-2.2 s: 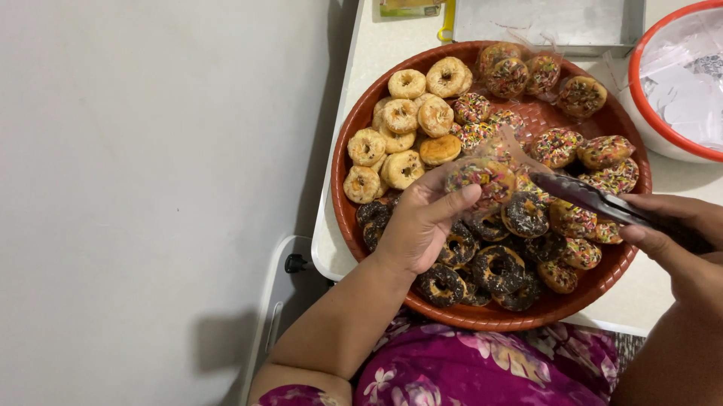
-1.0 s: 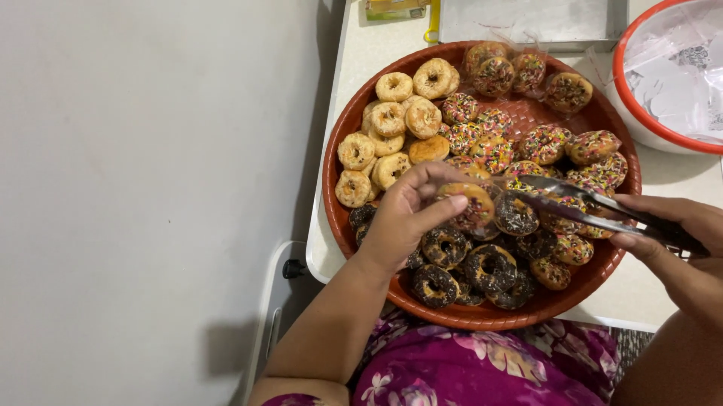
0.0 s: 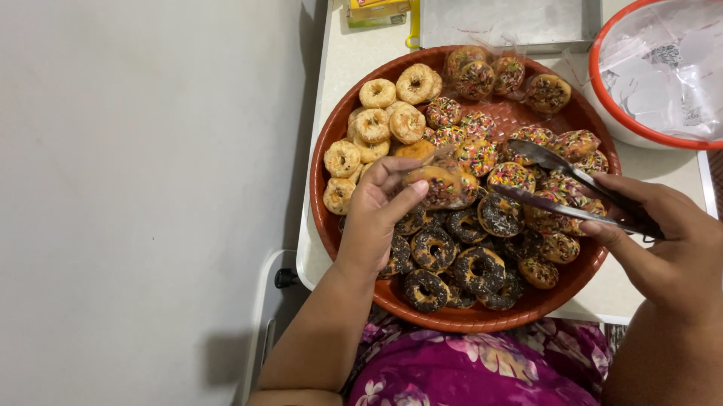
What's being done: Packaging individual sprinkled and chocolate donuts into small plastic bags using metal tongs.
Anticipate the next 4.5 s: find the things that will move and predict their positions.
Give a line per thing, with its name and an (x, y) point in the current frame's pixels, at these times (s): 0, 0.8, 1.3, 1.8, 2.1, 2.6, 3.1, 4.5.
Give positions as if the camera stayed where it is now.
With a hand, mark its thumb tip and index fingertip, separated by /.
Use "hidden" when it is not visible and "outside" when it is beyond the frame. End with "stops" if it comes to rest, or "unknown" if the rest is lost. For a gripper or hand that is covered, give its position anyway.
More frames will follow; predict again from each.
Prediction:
metal tongs: (578, 194) (625, 167) (638, 166) (631, 171) (628, 171) (633, 168) (645, 159) (631, 131)
sprinkled donut in a clear bag: (434, 186) (505, 89) (519, 98) (515, 106) (517, 104) (524, 99) stops
left hand: (426, 187)/(419, 164) (510, 87)/(514, 74) (508, 88)/(522, 85) (499, 83)/(537, 53) (490, 86)/(530, 50) (502, 82)/(533, 63) (504, 93)/(520, 57) (510, 112)/(518, 53)
right hand: (587, 225)/(607, 177) (635, 203)/(661, 161) (648, 206)/(672, 162) (637, 207)/(661, 164) (633, 205)/(656, 162) (643, 204)/(664, 163) (651, 193)/(674, 152) (634, 151)/(665, 129)

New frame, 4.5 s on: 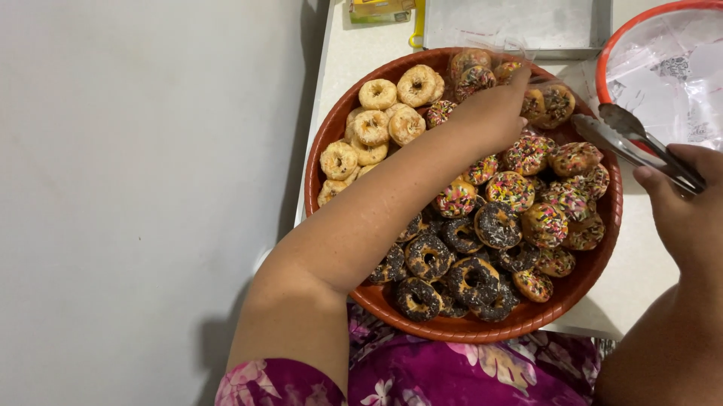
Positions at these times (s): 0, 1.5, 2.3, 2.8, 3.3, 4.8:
metal tongs: (638, 147) (631, 151) (612, 162) (606, 166) (601, 167) (598, 170)
sprinkled donut in a clear bag: (531, 105) (517, 112) stops
left hand: (515, 122)/(527, 61) (336, 137)/(322, 117) (338, 137)/(320, 119) (342, 139)/(322, 121) stops
right hand: (640, 168)/(673, 147) (621, 196)/(651, 167) (610, 199)/(638, 167) (602, 201)/(632, 170) (599, 200)/(628, 169) (594, 202)/(627, 170)

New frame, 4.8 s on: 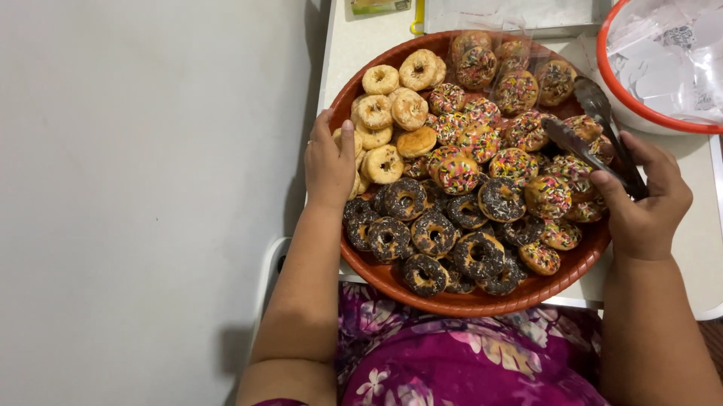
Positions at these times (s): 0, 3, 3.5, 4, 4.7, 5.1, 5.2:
metal tongs: (599, 138) hidden (710, 23) (691, 36) (695, 52) (699, 67) (700, 72)
small clear plastic bag: hidden hidden hidden hidden hidden (577, 97) (540, 119)
left hand: (346, 124)/(331, 110) (354, 121)/(338, 108) (353, 125)/(337, 107) (352, 125)/(336, 107) (353, 122)/(333, 106) (366, 124)/(340, 91) (403, 141)/(373, 88)

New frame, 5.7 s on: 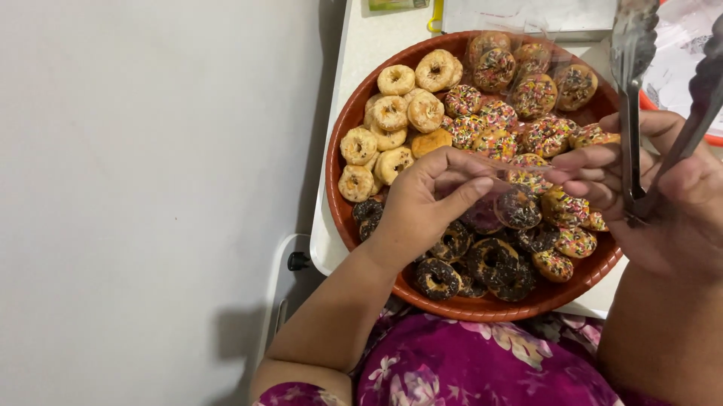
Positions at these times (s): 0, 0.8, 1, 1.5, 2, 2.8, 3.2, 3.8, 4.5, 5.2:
metal tongs: (661, 113) (664, 113) (657, 106) (612, 154) (599, 187) (597, 193) (584, 207) (560, 214) (550, 214) (585, 201)
small clear plastic bag: (508, 186) (483, 165) (481, 162) (480, 161) (479, 163) (484, 186) (490, 191) (502, 204) (500, 207) (505, 188)
left hand: (489, 187)/(488, 173) (480, 183)/(480, 178) (479, 181)/(474, 175) (475, 180)/(465, 162) (473, 188)/(464, 154) (485, 213)/(486, 172) (485, 212)/(492, 173) (494, 222)/(504, 190) (491, 233)/(495, 168) (469, 193)/(485, 177)
right hand: (679, 169)/(610, 127) (670, 179)/(622, 124) (658, 180)/(627, 128) (624, 194)/(628, 142) (617, 207)/(611, 171) (619, 215)/(609, 179) (612, 229)/(601, 190) (595, 242)/(577, 181) (599, 242)/(573, 194) (618, 237)/(597, 171)

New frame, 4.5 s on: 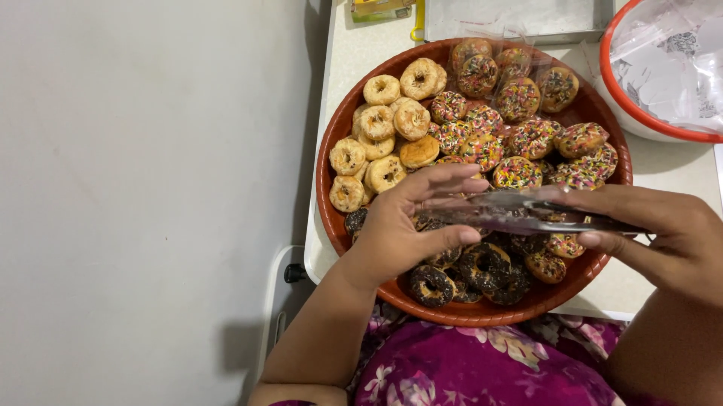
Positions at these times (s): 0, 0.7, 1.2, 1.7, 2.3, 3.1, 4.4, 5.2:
metal tongs: (537, 215) (571, 201) (601, 188) (568, 180) (589, 168) (535, 209) (565, 183) (568, 189)
small clear plastic bag: (486, 211) (489, 192) (454, 166) (438, 160) (426, 179) (423, 209) (457, 161) (444, 169)
left hand: (476, 238)/(478, 173) (453, 199)/(469, 182) (402, 172)/(413, 162) (387, 173)/(395, 160) (399, 181)/(407, 177) (396, 215)/(410, 222) (362, 184)/(368, 120) (429, 179)/(422, 156)
right hand: (585, 241)/(557, 195) (605, 236)/(580, 171) (618, 223)/(613, 159) (584, 213)/(575, 153) (614, 206)/(598, 154) (589, 232)/(544, 200) (593, 210)/(581, 174) (593, 214)/(577, 172)

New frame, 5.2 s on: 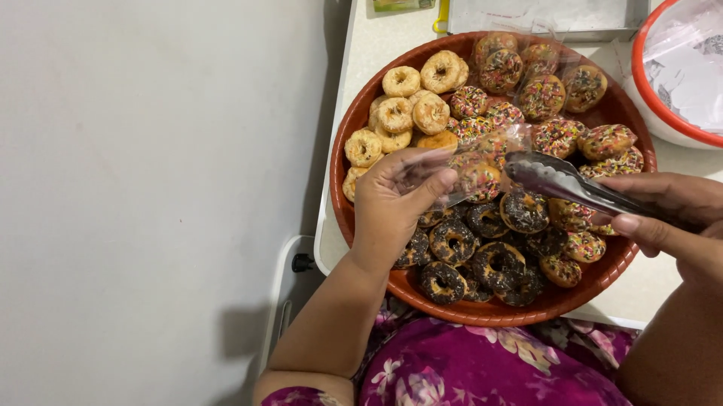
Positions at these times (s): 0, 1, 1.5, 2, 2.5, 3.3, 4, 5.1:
metal tongs: (593, 194) (592, 194) (550, 177) (576, 185) (549, 190) (600, 159) (593, 165) (603, 183)
small clear plastic bag: (469, 167) (432, 153) (428, 152) (428, 151) (430, 152) (439, 155) (444, 159) (452, 169)
rainbow sprinkled donut: (478, 180) (478, 180) (478, 180) (478, 180) (483, 179) (528, 140) (528, 140) (506, 153)
left hand: (452, 177)/(447, 153) (416, 166)/(405, 144) (410, 167)/(400, 145) (409, 165)/(399, 146) (413, 165)/(403, 144) (418, 169)/(408, 150) (424, 173)/(415, 154) (441, 178)/(435, 154)
right hand: (619, 222)/(604, 178) (603, 228)/(604, 172) (564, 207)/(563, 153) (578, 217)/(583, 162) (565, 213)/(561, 167) (608, 182)/(625, 145) (599, 191)/(619, 148) (618, 217)/(639, 160)

